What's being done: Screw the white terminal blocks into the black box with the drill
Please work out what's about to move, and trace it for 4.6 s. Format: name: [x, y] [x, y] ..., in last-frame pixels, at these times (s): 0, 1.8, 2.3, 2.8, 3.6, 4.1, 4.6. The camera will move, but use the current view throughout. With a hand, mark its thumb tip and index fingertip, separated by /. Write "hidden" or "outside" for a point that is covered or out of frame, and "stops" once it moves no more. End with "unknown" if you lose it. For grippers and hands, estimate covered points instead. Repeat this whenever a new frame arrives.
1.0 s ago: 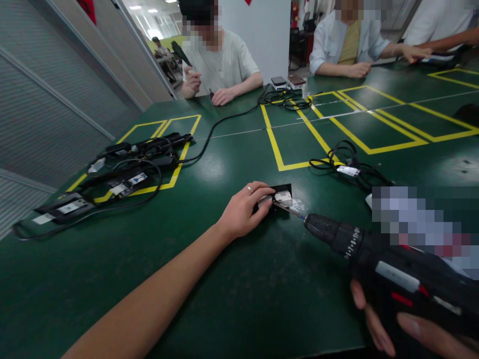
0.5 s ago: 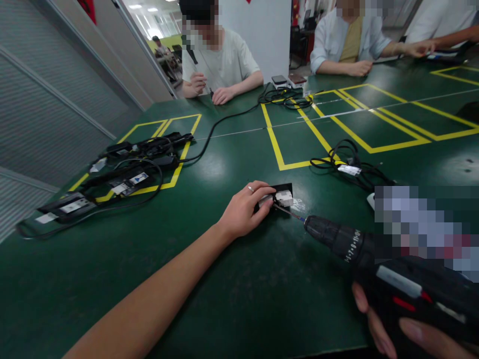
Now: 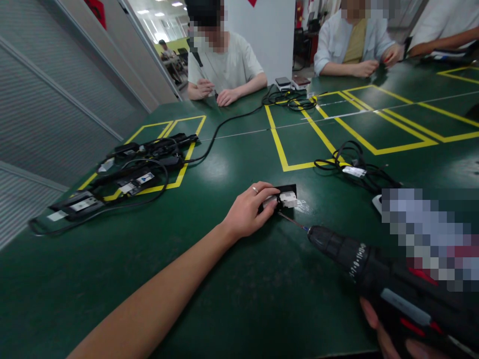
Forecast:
black cordless drill: [404, 302] hidden [402, 299] hidden hidden hidden [413, 278]
left hand: [274, 204]/[281, 194] [274, 203]/[281, 192] [275, 214]/[282, 190] [279, 211]/[282, 195] stops

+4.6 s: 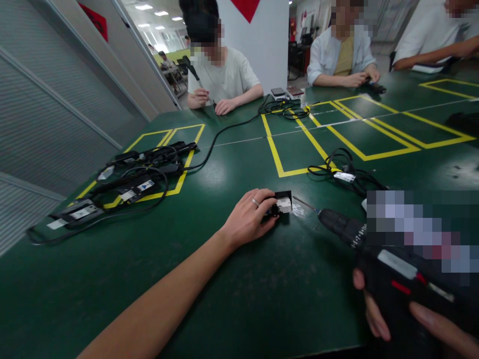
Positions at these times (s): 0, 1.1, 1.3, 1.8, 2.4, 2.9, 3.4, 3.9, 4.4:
black cordless drill: [397, 273] [329, 263] [324, 273] stops
black box with white terminal blocks: [280, 202] [279, 203] [280, 203] [278, 207] [272, 206] [274, 206] [273, 206] [273, 207] [265, 211]
small black plastic piece: hidden hidden hidden hidden [191, 205] [188, 206] [186, 206] [175, 217] [175, 218]
left hand: [276, 217]/[278, 202] [275, 217]/[278, 203] [274, 218]/[279, 202] [272, 221]/[278, 205] [200, 208]/[203, 196] [184, 202]/[199, 197] [195, 207]/[197, 201] [178, 217]/[179, 213] [246, 225]/[243, 199]
right hand: [405, 288]/[368, 285] [337, 275]/[343, 279] [300, 232]/[299, 210] [284, 213]/[277, 193] [285, 215]/[276, 193] [284, 215]/[275, 190] [284, 215]/[276, 193] [283, 216]/[275, 194] [273, 219]/[264, 204]

